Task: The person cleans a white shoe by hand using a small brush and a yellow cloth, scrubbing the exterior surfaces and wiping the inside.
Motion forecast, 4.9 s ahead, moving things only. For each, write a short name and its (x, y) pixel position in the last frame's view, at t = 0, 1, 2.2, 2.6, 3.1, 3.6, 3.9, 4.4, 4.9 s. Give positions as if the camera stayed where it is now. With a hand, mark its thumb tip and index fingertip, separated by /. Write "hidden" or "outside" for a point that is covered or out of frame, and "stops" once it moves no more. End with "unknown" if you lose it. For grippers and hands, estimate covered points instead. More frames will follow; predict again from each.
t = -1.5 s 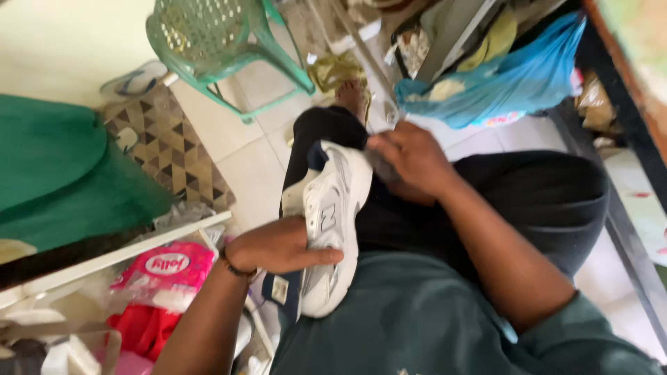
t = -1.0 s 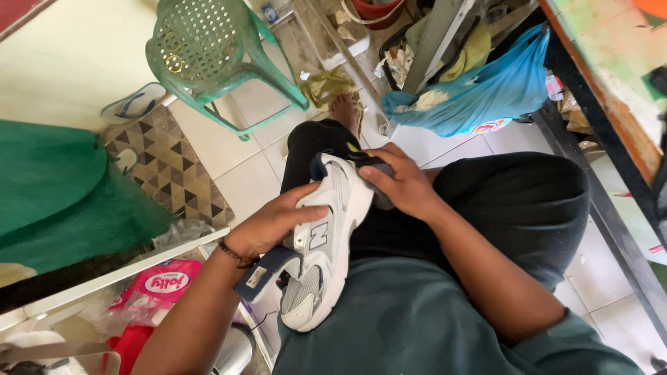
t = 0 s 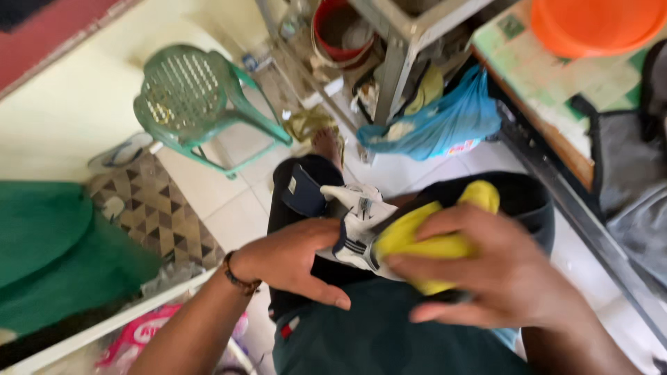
white sneaker with navy tongue: (352, 224) (321, 288) (326, 286) (329, 284) (350, 259) (342, 266) (341, 262) (343, 215) (320, 188)
yellow and grey cloth: (432, 242) (364, 248) (385, 249) (385, 233) (405, 221) (412, 209) (411, 191) (413, 210) (418, 196)
left hand: (345, 318)/(357, 260) (304, 372)/(313, 327) (318, 372)/(316, 324) (320, 370)/(325, 318) outside/(333, 343) (272, 244)/(299, 236) (354, 227)/(387, 295) (297, 195)/(354, 185) (270, 187)/(313, 159)
right hand: (424, 311)/(407, 259) (371, 285)/(352, 261) (369, 251)/(366, 241) (377, 245)/(370, 236) (411, 192)/(385, 188) (390, 198)/(388, 161) (388, 185)/(380, 150) (407, 256)/(382, 228) (434, 230)/(418, 209)

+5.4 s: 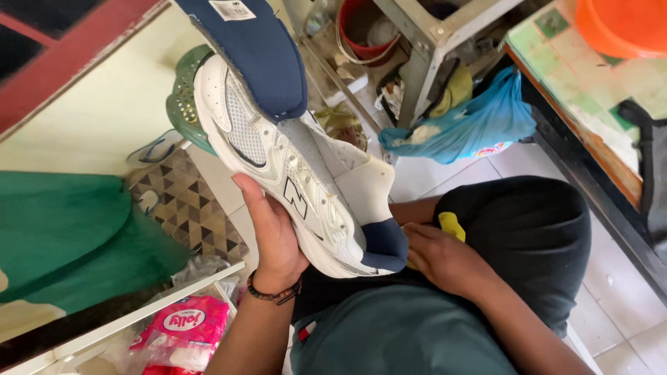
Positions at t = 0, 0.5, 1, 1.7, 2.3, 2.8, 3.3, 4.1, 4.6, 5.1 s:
white sneaker with navy tongue: (300, 182) (318, 159) (410, 171) (385, 163) (369, 167) (397, 158) (397, 175) (409, 206) (389, 197) (390, 189)
yellow and grey cloth: (443, 231) (421, 252) (471, 238) stops
white cleaning brush: hidden outside outside outside outside outside (535, 199) (520, 249) (512, 223) (528, 188)
left hand: (234, 181)/(280, 143) (244, 162)/(299, 121) (350, 170)/(398, 130) (352, 190)/(376, 167) (341, 194)/(360, 166) (370, 189)/(395, 158) (369, 210)/(397, 172) (375, 233)/(404, 194) (356, 220)/(384, 199) (361, 229)/(388, 208)
right hand: (399, 254)/(391, 237) (412, 258)/(405, 246) (523, 192)/(518, 229) outside outside outside (522, 202)/(574, 201) (504, 246)/(555, 232) (502, 239)/(538, 215) (510, 225)/(532, 190)

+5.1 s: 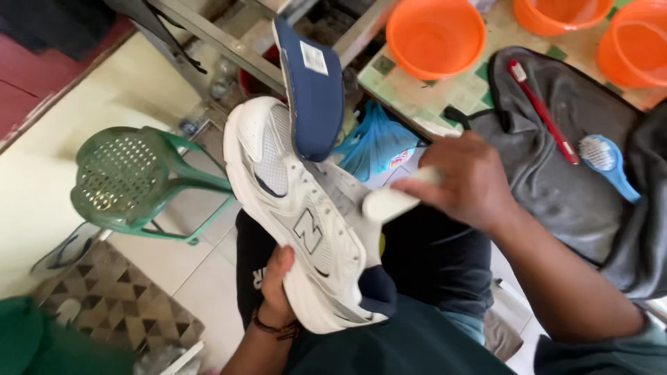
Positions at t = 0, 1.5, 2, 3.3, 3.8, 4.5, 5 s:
white sneaker with navy tongue: (307, 224) (312, 237) (305, 276) (315, 275) (343, 291) (334, 286) (289, 259)
white cleaning brush: (404, 195) (378, 288) (407, 230) (439, 108) (382, 269) (395, 262) (392, 244)
left hand: (290, 265)/(311, 241) (280, 278)/(310, 256) (271, 294)/(289, 282) (287, 278)/(346, 280) (313, 295)/(345, 291) (299, 318)/(318, 301) (284, 303)/(291, 266)
right hand: (402, 226)/(408, 195) (384, 285)/(404, 255) (402, 224)/(422, 205) (448, 131)/(458, 121) (370, 270)/(407, 245) (381, 298)/(416, 263) (373, 264)/(420, 248)

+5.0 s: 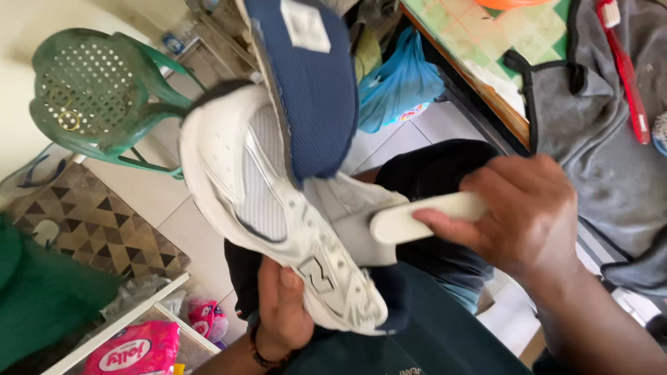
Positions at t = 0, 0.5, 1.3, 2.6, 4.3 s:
white sneaker with navy tongue: (297, 219) (305, 208) (303, 200) (335, 239) (317, 222)
white cleaning brush: (429, 217) (430, 197) (393, 249) (443, 133) hidden
left hand: (289, 274)/(297, 225) (293, 263)/(297, 213) (287, 245)/(295, 196) (283, 185)/(285, 152) (272, 194)/(281, 154)
right hand: (402, 238)/(463, 226) (400, 228)/(479, 221) (382, 261)/(438, 231) (406, 167)/(413, 154) unknown

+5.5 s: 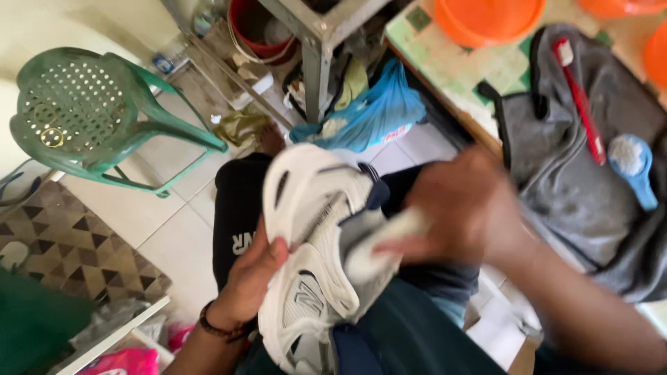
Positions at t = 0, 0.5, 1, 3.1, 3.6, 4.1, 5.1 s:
white sneaker with navy tongue: (323, 266) (328, 259) (327, 267) (338, 253) (335, 246) (340, 260) (329, 259)
white cleaning brush: (386, 244) (409, 205) (430, 227) (513, 9) (438, 205) (404, 202) (430, 241)
left hand: (279, 247)/(289, 198) (288, 245)/(297, 206) (281, 244)/(302, 206) (304, 218)/(316, 181) (307, 205)/(317, 179) (313, 216)/(318, 187) (301, 230)/(306, 188)
right hand: (377, 253)/(434, 219) (404, 246)/(436, 196) (421, 269)/(451, 211) (517, 20)/outside (468, 243)/(438, 193) (442, 248)/(390, 224) (451, 271)/(430, 264)

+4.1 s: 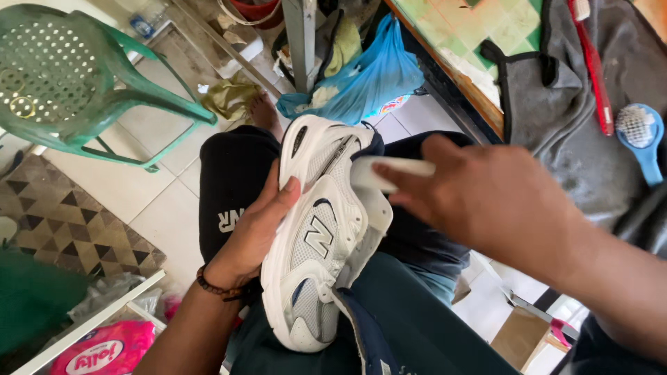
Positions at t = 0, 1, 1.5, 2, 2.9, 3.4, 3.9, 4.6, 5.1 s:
white sneaker with navy tongue: (325, 234) (312, 233) (321, 240) (320, 248) (297, 228) (285, 219) (290, 243) (280, 175) (255, 171)
white cleaning brush: (394, 173) (418, 216) (411, 212) (430, 229) (481, 139) (387, 261) (408, 157) (448, 149) (380, 121)
left hand: (294, 188)/(302, 157) (281, 203)/(289, 158) (288, 204)/(302, 170) (284, 201)/(316, 180) (248, 196)/(293, 190) (243, 190)/(271, 182) (312, 174)/(338, 156) (222, 161)/(208, 116) (226, 229)/(205, 162)
right hand: (433, 223)/(378, 196) (439, 248)/(418, 240) (434, 245)/(416, 230) (445, 249)/(418, 229) (489, 178)/(486, 137) (408, 260)/(419, 221) (416, 171)/(427, 149) (480, 171)/(441, 157) (356, 170)/(367, 144)

